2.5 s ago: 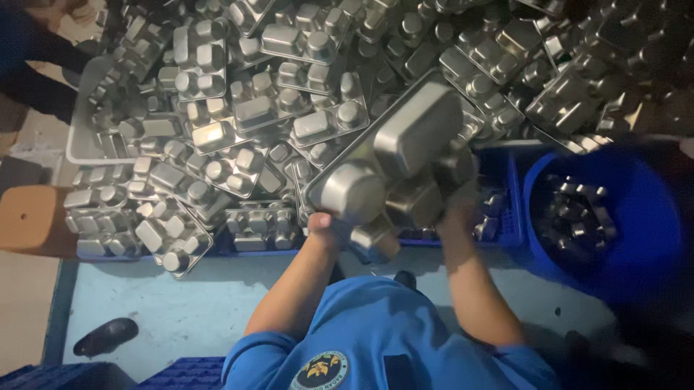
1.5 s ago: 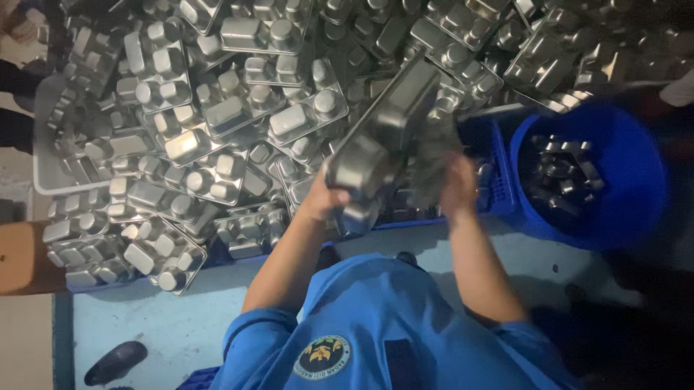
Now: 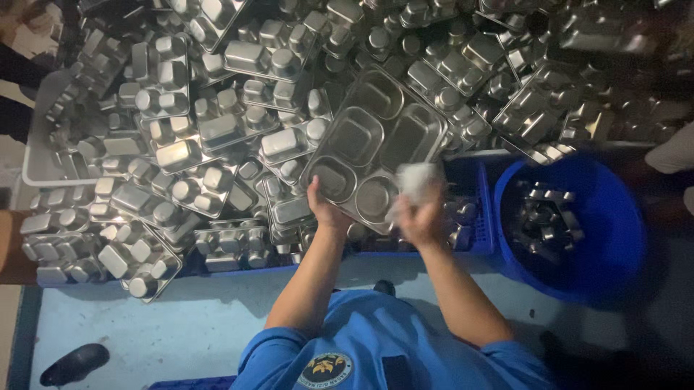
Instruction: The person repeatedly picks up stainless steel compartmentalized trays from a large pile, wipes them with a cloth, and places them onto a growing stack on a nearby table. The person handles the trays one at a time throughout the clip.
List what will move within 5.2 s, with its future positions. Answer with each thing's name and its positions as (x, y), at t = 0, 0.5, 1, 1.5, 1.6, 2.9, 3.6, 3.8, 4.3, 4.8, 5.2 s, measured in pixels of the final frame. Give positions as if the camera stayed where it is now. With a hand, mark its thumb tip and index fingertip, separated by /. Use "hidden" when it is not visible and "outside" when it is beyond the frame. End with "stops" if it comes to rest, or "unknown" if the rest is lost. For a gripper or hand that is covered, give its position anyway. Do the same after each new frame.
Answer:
steel five-compartment tray: (374, 149) (356, 152) (435, 358) outside outside outside hidden hidden hidden hidden hidden
steel five-compartment tray: hidden hidden hidden hidden hidden (409, 138) (409, 138) (409, 138) (409, 138) (411, 141) (375, 157)
white wiping cloth: (415, 186) (319, 215) outside outside outside outside (347, 212) (344, 202) (397, 200) (418, 179) (389, 223)
left hand: (315, 180)/(332, 163) (292, 163)/(308, 158) (392, 278)/(417, 293) outside outside outside (332, 213)/(343, 200) (326, 180)/(323, 167) (371, 188)/(370, 186) (355, 224)/(355, 223) (356, 185)/(357, 182)
right hand: (391, 199)/(406, 184) (344, 192)/(347, 188) (373, 386)/outside outside outside outside (365, 222)/(359, 212) (365, 207)/(357, 201) (411, 191)/(400, 188) (422, 163)/(423, 164) (392, 212)/(396, 204)

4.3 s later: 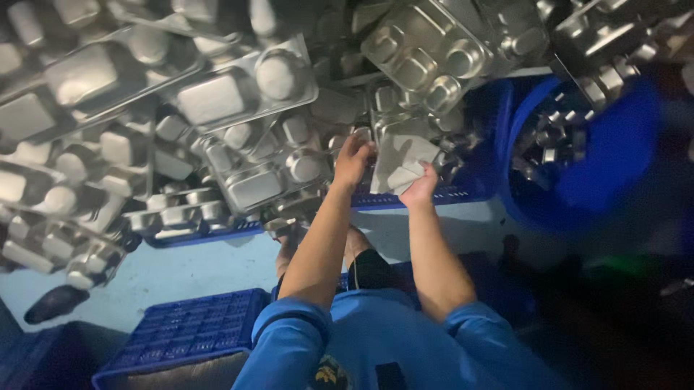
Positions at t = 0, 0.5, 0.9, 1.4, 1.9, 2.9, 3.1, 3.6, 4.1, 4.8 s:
steel five-compartment tray: (425, 52) (430, 59) (380, 111) (313, 166) (224, 199) (448, 58) (370, 102) (413, 102) (536, 134) (397, 238)
white wiping cloth: (403, 164) (432, 122) (395, 209) (413, 166) (329, 202) (407, 188) (509, 173) (506, 191) (437, 265) outside
left hand: (370, 144)/(366, 134) (346, 185)/(345, 178) (351, 156)/(351, 145) (259, 204)/(263, 188) (163, 264)/(149, 238) (252, 252)/(253, 179) (293, 252)/(286, 181) (264, 234)/(240, 148) (418, 260)/(376, 192) (404, 286)/(403, 193)
right hand: (424, 153)/(409, 143) (442, 100)/(442, 96) (400, 196)/(405, 180) (414, 185)/(412, 140) (327, 197)/(336, 167) (408, 201)/(440, 171) (487, 184)/(521, 153) (505, 200)/(532, 161) (464, 232)/(449, 201) outside

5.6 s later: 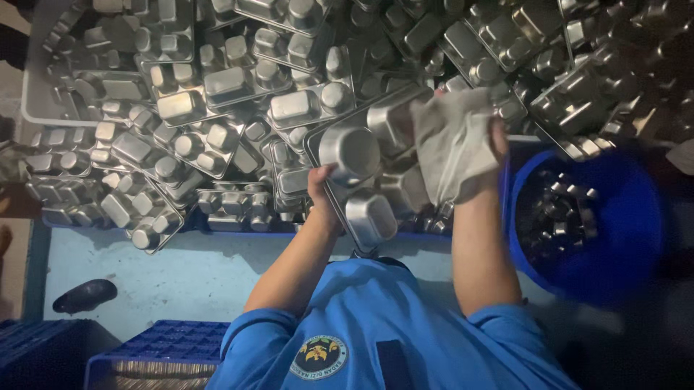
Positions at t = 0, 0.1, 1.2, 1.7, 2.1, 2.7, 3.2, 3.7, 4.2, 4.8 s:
steel five-compartment tray: (380, 168) (388, 166) (327, 119) (342, 117) (344, 139) (317, 355) outside outside outside outside
white wiping cloth: (455, 143) (487, 120) (389, 189) (417, 172) (379, 142) outside outside outside outside outside
left hand: (324, 171)/(348, 161) (325, 170)/(350, 160) (273, 166)/(289, 125) (287, 155)/(312, 118) (297, 155)/(335, 132) (264, 325)/(321, 322) outside outside outside outside
right hand: (502, 108)/(488, 90) (520, 109)/(515, 75) (405, 175)/(405, 161) (436, 152)/(443, 140) (362, 167)/(374, 147) outside outside outside outside outside

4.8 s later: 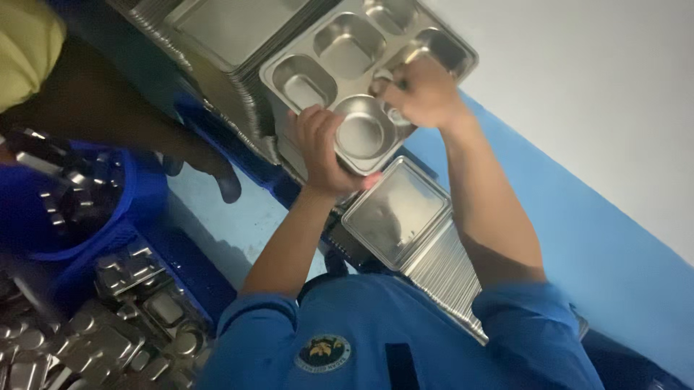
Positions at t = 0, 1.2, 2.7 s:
steel five-compartment tray: (367, 74) (359, 120) hidden
white wiping cloth: (390, 95) (271, 282) outside
left hand: (382, 181)/(343, 120) (268, 300)/(252, 285) outside
right hand: (378, 84)/(394, 98) (286, 249)/(279, 244) outside

